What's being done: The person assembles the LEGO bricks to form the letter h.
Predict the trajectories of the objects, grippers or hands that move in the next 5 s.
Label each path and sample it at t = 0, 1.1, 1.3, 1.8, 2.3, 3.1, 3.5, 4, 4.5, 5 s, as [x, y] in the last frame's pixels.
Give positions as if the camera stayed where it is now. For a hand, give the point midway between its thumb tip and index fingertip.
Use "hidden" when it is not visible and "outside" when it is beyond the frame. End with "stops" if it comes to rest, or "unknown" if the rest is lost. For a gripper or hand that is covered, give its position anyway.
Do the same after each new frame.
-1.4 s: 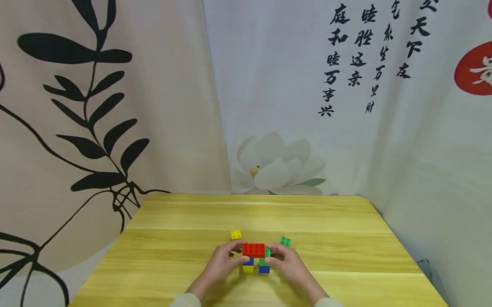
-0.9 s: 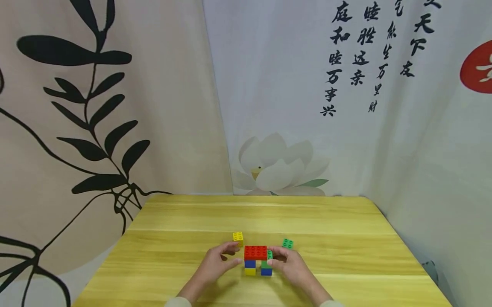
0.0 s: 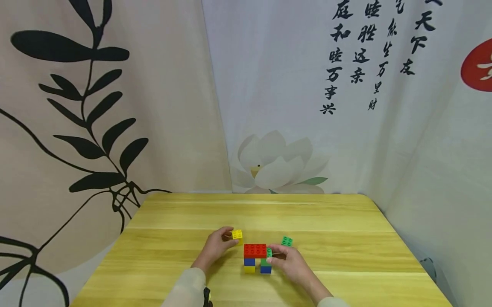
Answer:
yellow square LEGO brick: [238, 236] [229, 230] [232, 230] [243, 236] [248, 242] stops
left hand: [232, 234] [224, 230] [227, 229] [236, 234] [243, 239] [243, 240] [245, 242] [245, 241] [243, 246] [242, 250]
right hand: [261, 254] [261, 254] [261, 254] [261, 253] [261, 253] [261, 253] [261, 252] [261, 253] [271, 244] [285, 240]

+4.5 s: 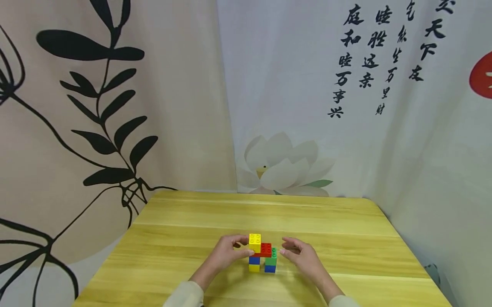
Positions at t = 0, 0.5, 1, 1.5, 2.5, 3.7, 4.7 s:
green square LEGO brick: [291, 243] [290, 245] [292, 245] [283, 229] [256, 233] stops
right hand: [277, 243] [290, 241] [289, 241] [280, 225] [253, 228] [253, 232] [270, 251]

